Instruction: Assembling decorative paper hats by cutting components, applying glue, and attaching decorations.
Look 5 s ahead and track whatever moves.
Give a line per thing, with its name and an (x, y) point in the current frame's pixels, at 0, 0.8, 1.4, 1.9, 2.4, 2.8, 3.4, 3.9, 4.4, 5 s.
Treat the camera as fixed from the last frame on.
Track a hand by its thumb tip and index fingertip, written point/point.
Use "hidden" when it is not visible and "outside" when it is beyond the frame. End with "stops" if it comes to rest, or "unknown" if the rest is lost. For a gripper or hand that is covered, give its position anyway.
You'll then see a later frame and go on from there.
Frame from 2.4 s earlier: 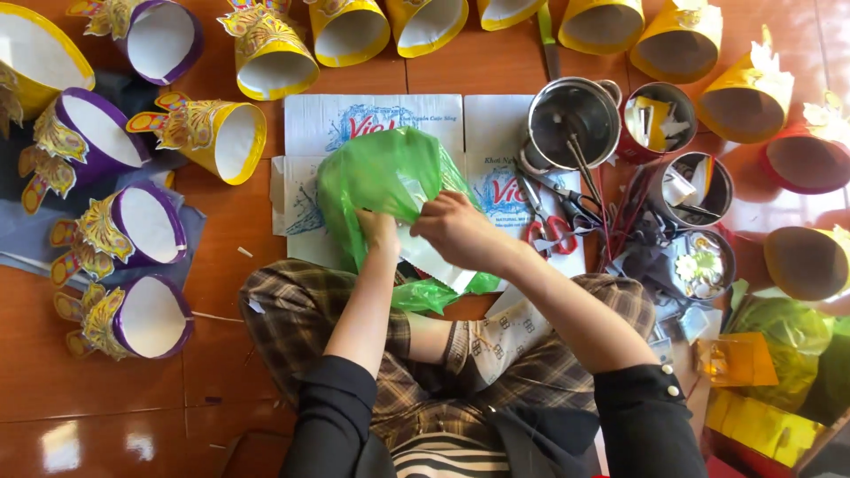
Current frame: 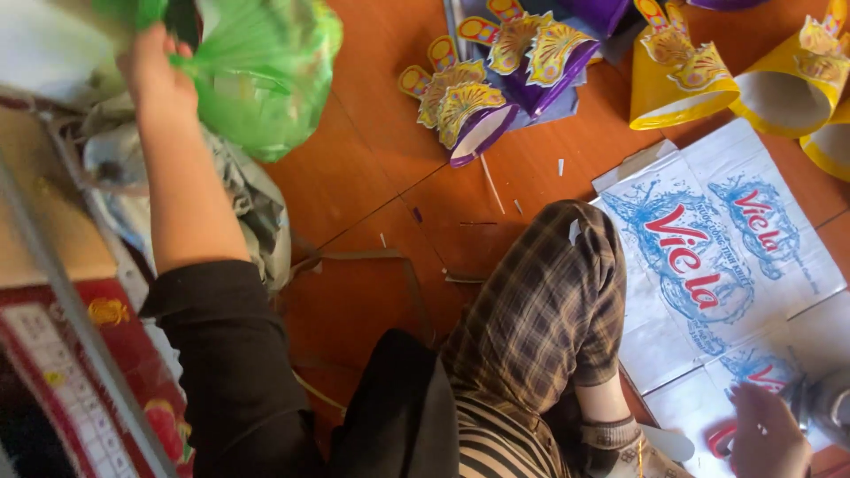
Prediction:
green plastic bag: (259, 66) (636, 142) stops
thin pale stick: (493, 185) (493, 185) (457, 196) (513, 281) (579, 381) hidden hidden hidden (565, 366) (583, 226)
left hand: (164, 25)/(161, 23) (450, 182)/(457, 172) (445, 281)/(457, 252) (625, 336)/(642, 337) (639, 395)/(640, 394) (645, 399)/(645, 398) (650, 400)/(650, 401) (655, 405)/(654, 404) (657, 401)/(656, 399) outside

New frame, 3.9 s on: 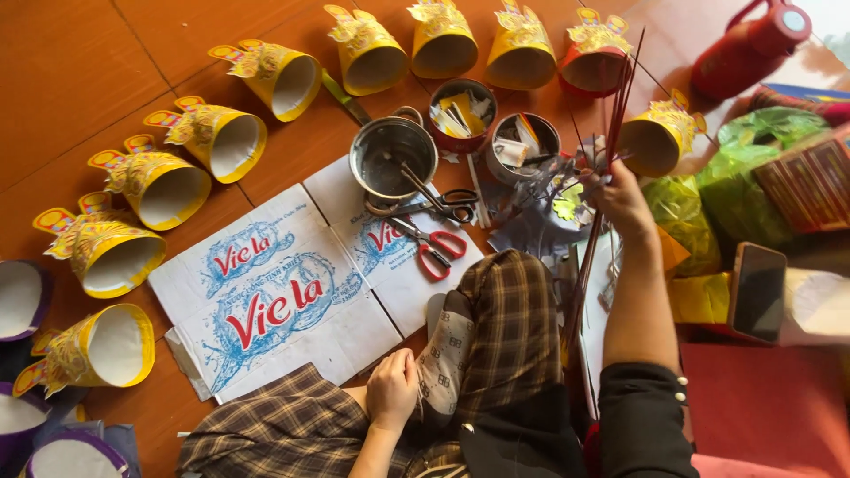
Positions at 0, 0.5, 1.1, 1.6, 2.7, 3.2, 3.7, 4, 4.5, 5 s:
bundle of red sticks: (604, 179) (598, 142) (311, 222) (280, 313) outside (241, 329) (254, 322) (246, 325) (245, 314) (245, 314)
bunch of grey paper offcuts: (538, 206) (562, 219) (478, 264) (478, 264) (394, 307) (490, 217) (489, 196) stops
red-handled scissors: (432, 247) (432, 247) (432, 247) (432, 247) (432, 247) (432, 247) (432, 247) (410, 268) (373, 227) (588, 325)
black scissors: (449, 206) (449, 206) (449, 206) (449, 206) (449, 206) (449, 206) (449, 206) (449, 206) (399, 228) (611, 327)
thin pale stick: hidden (408, 385) outside outside hidden hidden hidden hidden hidden hidden
left hand: (409, 359)/(409, 356) (407, 351)/(409, 344) (304, 364)/(273, 283) (318, 338)/(236, 292) outside (240, 338)/(232, 339) (251, 342)/(235, 350) (247, 357)/(220, 357) (390, 325)/(386, 295) (375, 295)/(375, 293)
right hand: (584, 178)/(582, 165) (563, 169)/(550, 153) (261, 283)/(271, 288) (311, 353)/(290, 304) (413, 279)/(410, 273) (511, 180)/(515, 159) (395, 223)/(393, 200) (381, 229)/(383, 219) (385, 247)/(375, 225) (560, 275)/(573, 280)

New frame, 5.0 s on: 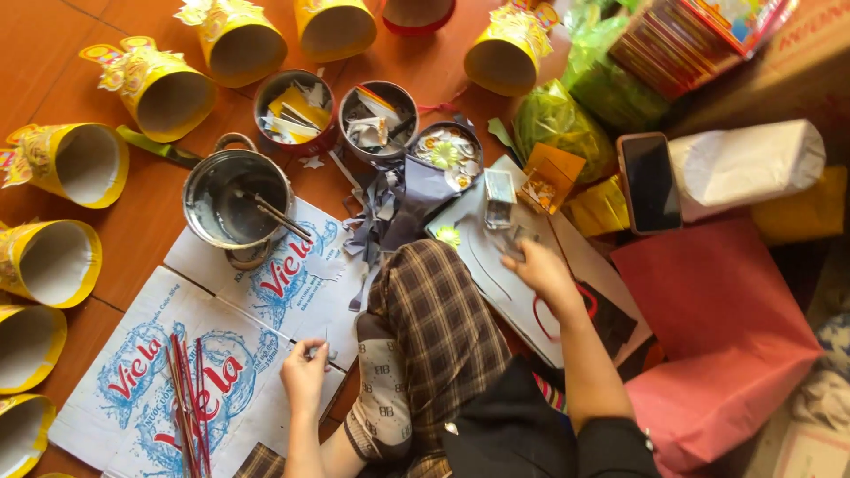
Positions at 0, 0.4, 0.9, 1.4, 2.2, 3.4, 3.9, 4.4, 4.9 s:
bunch of grey paper offcuts: (396, 206) (398, 216) (397, 217) (372, 195) outside (456, 79) stops
red-handled scissors: (547, 308) (538, 313) (528, 319) stops
black scissors: (571, 299) hidden hidden hidden hidden hidden (546, 305) stops
round tin of paper rolls: (377, 119) (377, 119) (377, 119) (377, 119) (377, 119) (395, 67) (416, 56) stops
shallow round tin of flower cutouts: (446, 154) (446, 154) (446, 154) (446, 154) (446, 154) (429, 129) (390, 115) stops
folded bluish banknote: (498, 199) (498, 199) (498, 199) (498, 199) (498, 199) (498, 199) (497, 208) (497, 217) (502, 232)
folded grey-green banknote: (537, 251) (537, 251) (537, 251) (537, 251) (537, 251) (537, 251) (537, 251) (537, 251) (494, 247)
left hand: (326, 348)/(325, 345) (357, 242)/(355, 234) (345, 297)/(322, 273) (339, 293)/(312, 274) (336, 295)/(312, 275) (333, 295)/(311, 274) (330, 297)/(308, 277) (322, 304)/(301, 284) (344, 295)/(341, 280)
right hand: (505, 263)/(520, 261) (439, 244)/(421, 202) (414, 224)/(372, 213) (407, 205)/(385, 197) outside (405, 116)/(408, 103) (468, 190)/(465, 170) (510, 210)/(507, 207) (505, 238)/(506, 231)

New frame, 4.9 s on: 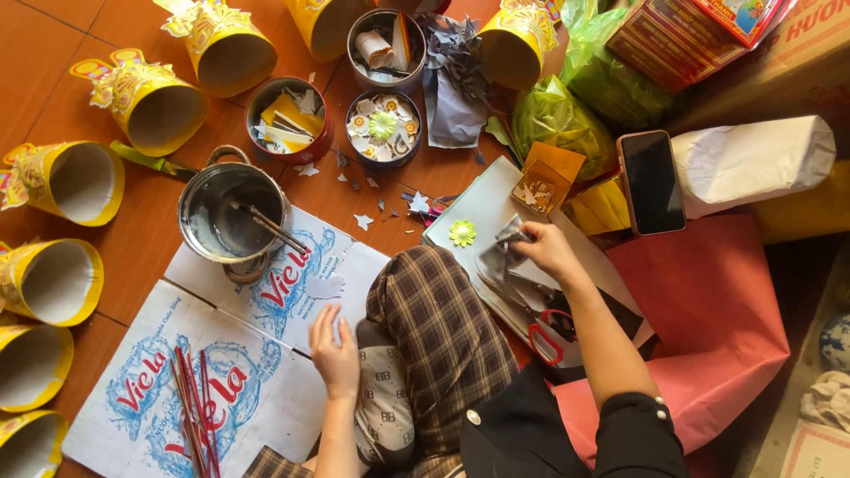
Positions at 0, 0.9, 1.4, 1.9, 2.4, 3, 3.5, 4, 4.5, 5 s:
folded bluish banknote: (506, 240) (410, 283) (345, 281) (378, 271) (294, 124) (287, 103) stops
folded grey-green banknote: (498, 259) (413, 301) (362, 305) (389, 292) (299, 147) (299, 116) stops
yellow-green paper flower: (462, 234) (462, 234) (462, 234) (404, 274) (300, 122) (274, 128) stops
pink paper flower: hidden hidden hidden hidden hidden hidden (440, 234) (444, 208) (437, 178) (429, 232)
blue pen: (428, 212) (428, 212) (428, 212) (428, 212) (428, 212) (428, 212) (428, 212) (442, 209) (409, 205) (409, 205)
left hand: (343, 319)/(340, 304) (413, 296)/(387, 263) (352, 289)/(320, 263) (382, 279)/(349, 250) (344, 340)/(337, 326) (335, 336)/(328, 321) (338, 321)/(323, 304) (336, 309)/(329, 311) (329, 265)/(323, 256) (320, 265)/(311, 266)
right hand: (510, 251)/(511, 242) (423, 293)/(411, 283) (494, 185)/(494, 180) (409, 274)/(410, 266) (304, 125)/(307, 109) (443, 223)/(447, 219) (462, 249)/(463, 229) (448, 231)/(450, 211) (453, 200)/(454, 182) (447, 247)/(444, 237)

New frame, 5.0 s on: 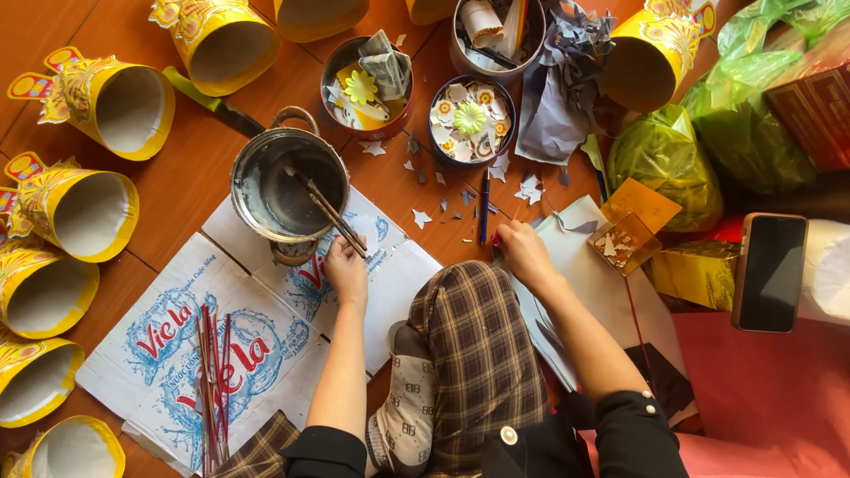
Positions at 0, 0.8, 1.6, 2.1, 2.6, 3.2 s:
pink paper flower: (499, 239) (475, 125) (464, 118) stops
small amber plastic box: (622, 244) (622, 244) (606, 230) (474, 112) (378, 97) (369, 98)
left hand: (365, 238)/(355, 236) (352, 299)/(346, 284) (351, 294)/(345, 279) (354, 299)/(350, 284) (360, 303)/(354, 287) (359, 306)/(350, 289)
right hand: (500, 248)/(499, 237) (470, 146)/(488, 119) (627, 214)/(628, 210) (500, 111)/(499, 105) (399, 93)/(405, 81) (339, 147)/(357, 131)

